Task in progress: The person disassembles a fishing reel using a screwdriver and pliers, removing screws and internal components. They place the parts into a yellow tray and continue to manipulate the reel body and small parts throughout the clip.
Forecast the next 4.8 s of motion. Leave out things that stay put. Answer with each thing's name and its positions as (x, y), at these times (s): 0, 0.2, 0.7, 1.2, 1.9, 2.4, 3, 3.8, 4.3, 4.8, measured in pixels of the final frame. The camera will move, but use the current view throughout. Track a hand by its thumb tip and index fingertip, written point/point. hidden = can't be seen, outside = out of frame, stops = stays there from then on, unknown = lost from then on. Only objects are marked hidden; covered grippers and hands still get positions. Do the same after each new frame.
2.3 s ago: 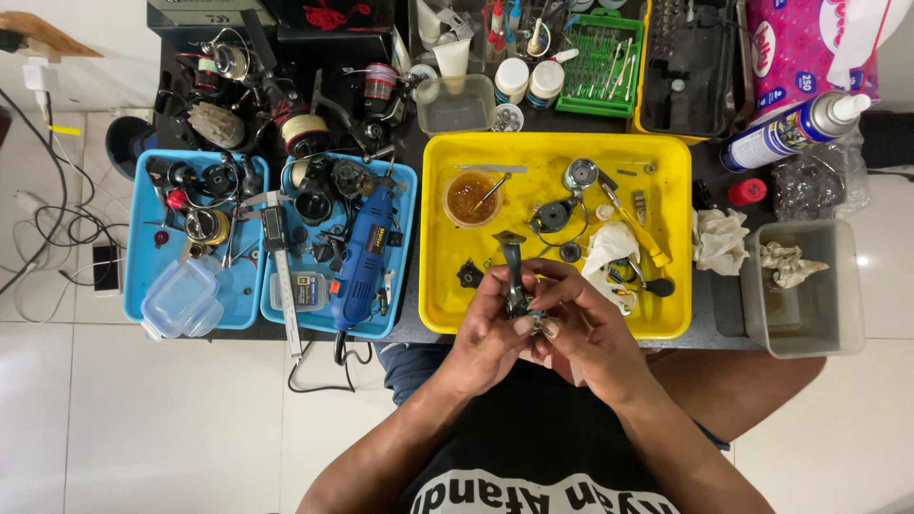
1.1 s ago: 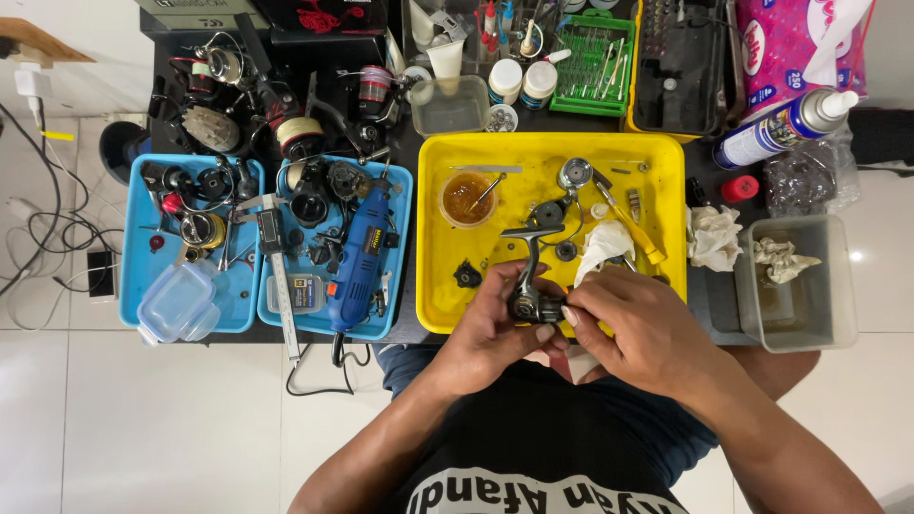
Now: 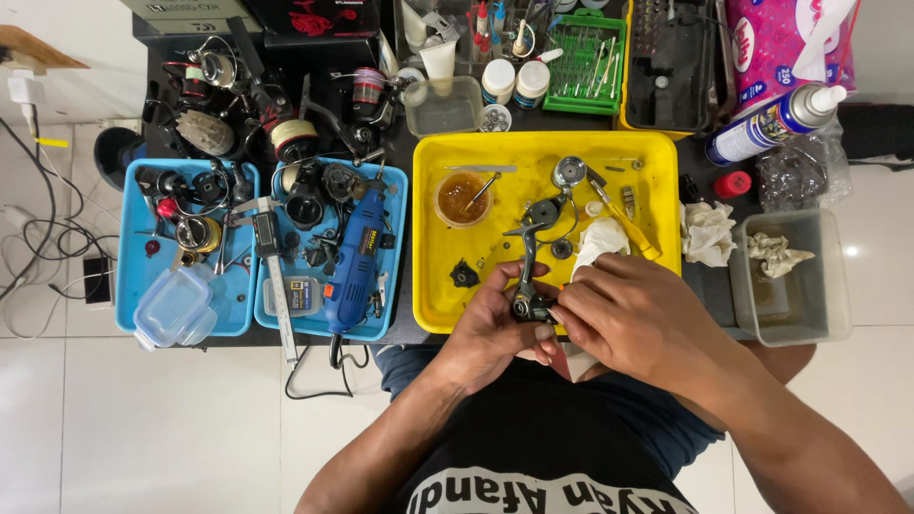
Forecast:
dark fishing reel body: (526, 297) (525, 297) (522, 295) (520, 298) (519, 295) (453, 278) (457, 275) (490, 279) (509, 289) (511, 286)
left hand: (548, 332)/(542, 270) (543, 331)/(542, 269) (541, 328)/(538, 270) (541, 332)/(537, 272) (537, 327)/(531, 266) (440, 266)/(454, 250) (450, 268)/(456, 254) (484, 294)/(486, 261) (502, 303)/(507, 269) (504, 298)/(507, 268)
right hand: (553, 312)/(567, 312) (553, 315)/(569, 313) (549, 312)/(562, 305) (548, 312)/(569, 307) (551, 310)/(555, 280) (565, 297)/(567, 277) (526, 288)/(535, 279) (533, 299)/(549, 276) (521, 311)/(548, 283) (538, 305)/(551, 274)

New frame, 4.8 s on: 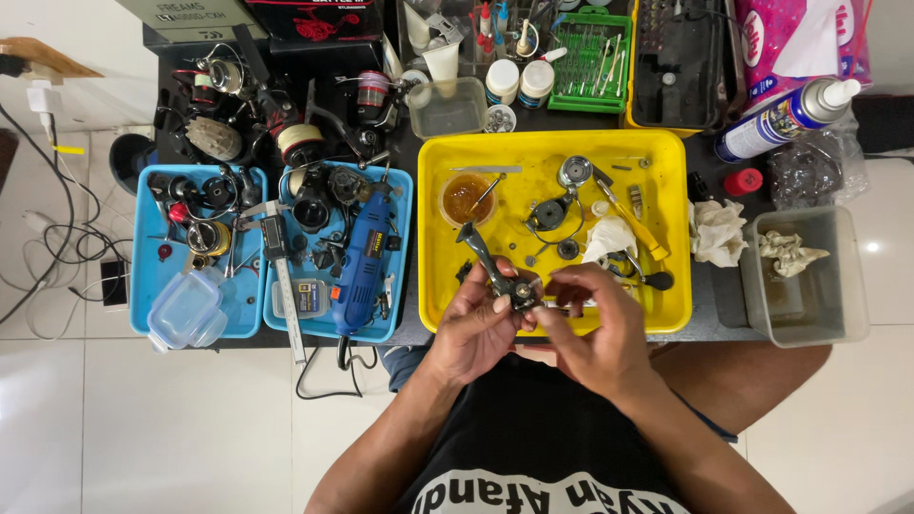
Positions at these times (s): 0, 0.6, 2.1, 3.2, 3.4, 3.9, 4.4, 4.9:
dark fishing reel body: (513, 288) (436, 266) (441, 262) (492, 276) (492, 277) (491, 275) (496, 277) (505, 278)
left hand: (505, 300)/(508, 270) (424, 281)/(427, 251) (454, 276)/(436, 248) (519, 297)/(491, 259) (519, 298)/(488, 258) (517, 298)/(490, 256) (519, 303)/(494, 259) (521, 301)/(504, 261)
right hand: (539, 307)/(552, 276) (532, 287)/(532, 271) (488, 309)/(505, 300) (526, 304)/(530, 299) (529, 303)/(530, 296) (532, 308)/(536, 296) (531, 304)/(529, 298) (533, 290)/(536, 283)

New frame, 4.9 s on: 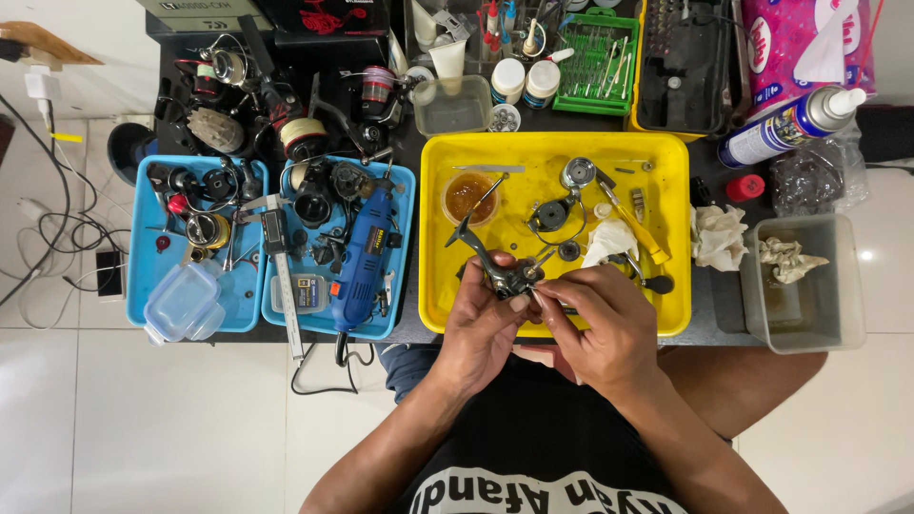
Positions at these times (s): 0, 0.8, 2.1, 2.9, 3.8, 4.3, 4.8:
dark fishing reel body: (508, 278) (505, 278) (506, 281) (438, 253) (447, 252) (436, 248) (462, 250)
white tissue sheet: (608, 244) (608, 244) (608, 244) (608, 244) (608, 244) (620, 238) (631, 232)
left hand: (523, 302)/(508, 261) (521, 289)/(509, 263) (510, 295)/(501, 267) (437, 261)/(429, 238) (445, 261)/(439, 238) (433, 259)/(427, 236) (459, 259)/(452, 235)
right hand: (537, 291)/(540, 284) (536, 288)/(537, 291) (553, 302)/(558, 294) (537, 284)/(537, 273) (586, 291)/(589, 279) (607, 281)/(611, 267) (588, 276)/(591, 265)

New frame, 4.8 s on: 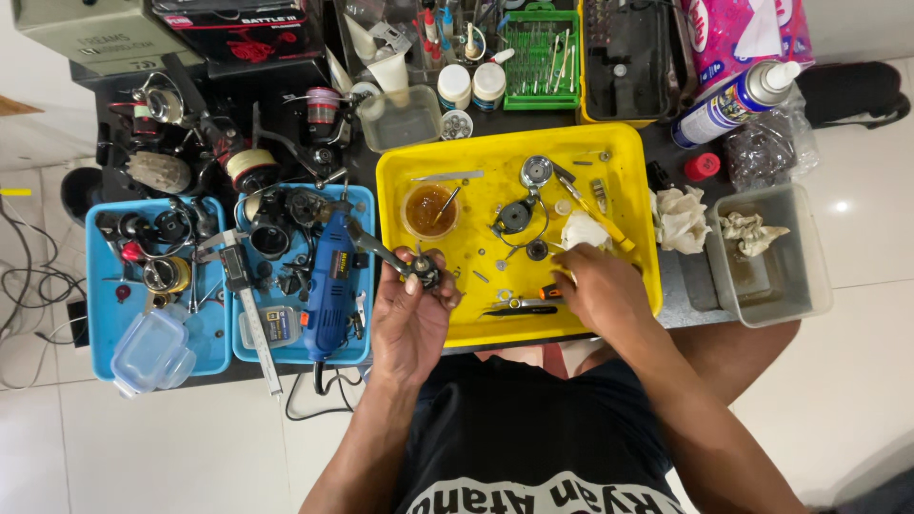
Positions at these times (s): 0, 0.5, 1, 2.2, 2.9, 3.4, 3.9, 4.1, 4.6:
dark fishing reel body: (418, 270) (431, 276) (446, 280) (474, 302) (469, 316) (471, 319) stops
white tissue sheet: (584, 233) (588, 219) (580, 224) (573, 274) stops
thin metal tool with black grip: hidden (563, 254) (581, 262) (508, 337) (501, 338) stops
left hand: (416, 281)/(407, 256) (431, 289)/(421, 262) (446, 294)/(437, 264) (482, 323)/(459, 291) (479, 339)/(448, 310) (477, 344)/(448, 311) (478, 349)/(454, 312) stops
right hand: (556, 275)/(558, 263) (559, 264)/(570, 248) (572, 257)/(578, 245) (520, 346)/(500, 354) (510, 343)/(500, 367) (509, 346)/(506, 366) (505, 349)/(503, 369) (503, 349)/(508, 378) (504, 352)/(509, 378)

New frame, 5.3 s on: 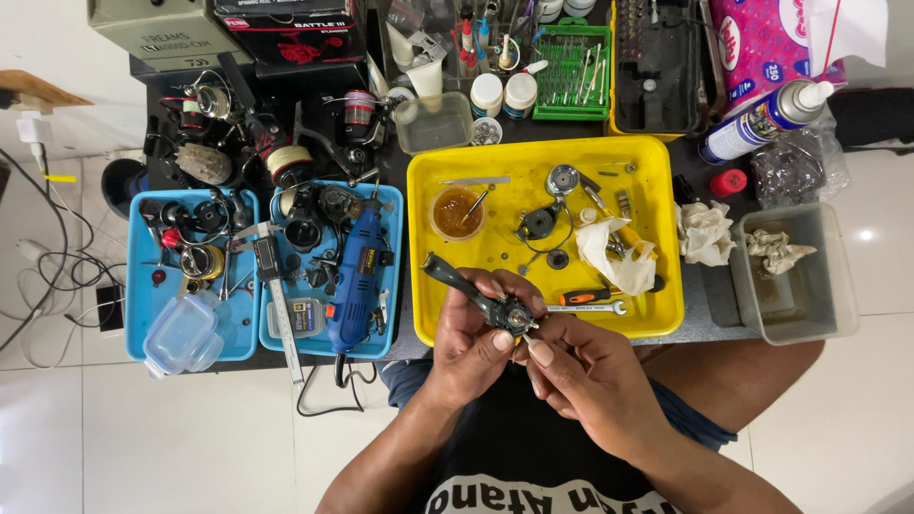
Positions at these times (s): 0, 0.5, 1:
dark fishing reel body: (507, 314) (460, 277) (443, 273)
thin metal tool with black grip: (528, 340) (601, 284) hidden
left hand: (509, 335)/(497, 298) (458, 299)/(446, 261) (440, 291)/(427, 257)
right hand: (535, 348)/(528, 366) (575, 283)/(592, 266) (577, 285)/(593, 261)

